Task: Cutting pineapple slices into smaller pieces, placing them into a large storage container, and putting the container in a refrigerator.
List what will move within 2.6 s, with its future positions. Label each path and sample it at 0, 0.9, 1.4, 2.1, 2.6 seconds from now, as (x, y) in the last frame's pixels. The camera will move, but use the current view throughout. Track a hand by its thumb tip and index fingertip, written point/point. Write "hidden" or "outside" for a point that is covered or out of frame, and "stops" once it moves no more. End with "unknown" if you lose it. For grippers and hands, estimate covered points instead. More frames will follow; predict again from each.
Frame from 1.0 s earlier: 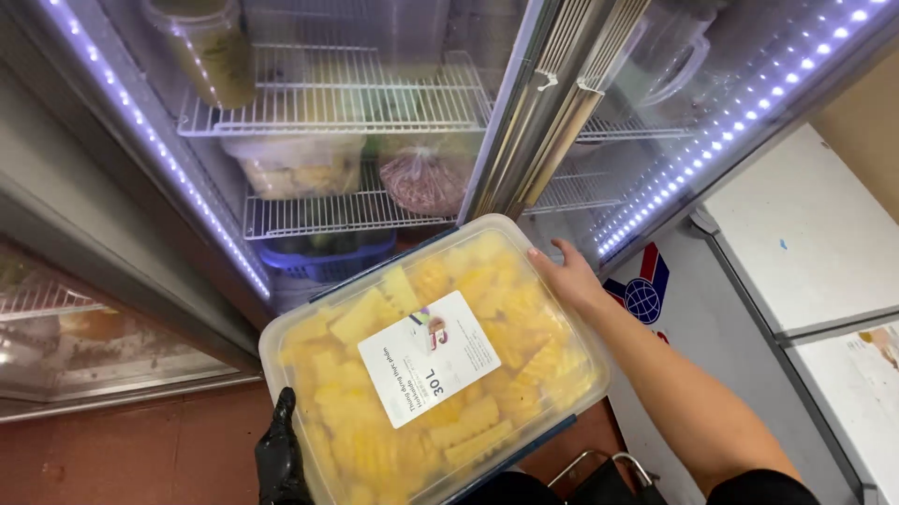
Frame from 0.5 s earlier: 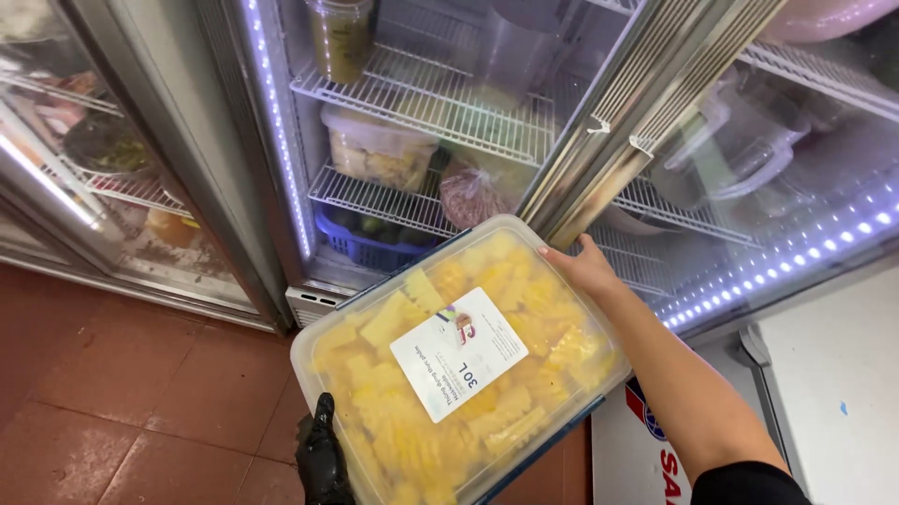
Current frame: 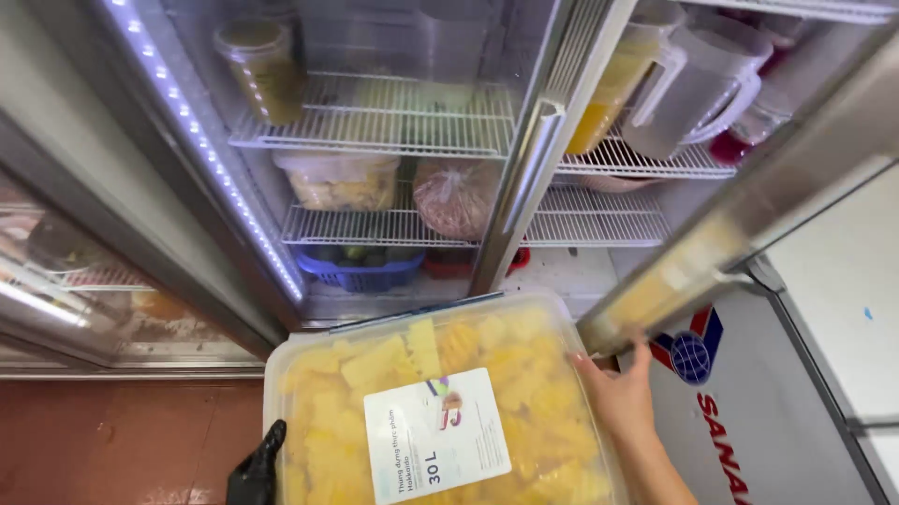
clear lidded container of pineapple pieces: (441, 428) (480, 408) (529, 430) (538, 494) (384, 186)
glass refrigerator door with metal frame: (751, 210) (727, 294) stops
right hand: (571, 347)/(631, 327) (602, 467)/(599, 488) outside outside (356, 287)/(368, 290)

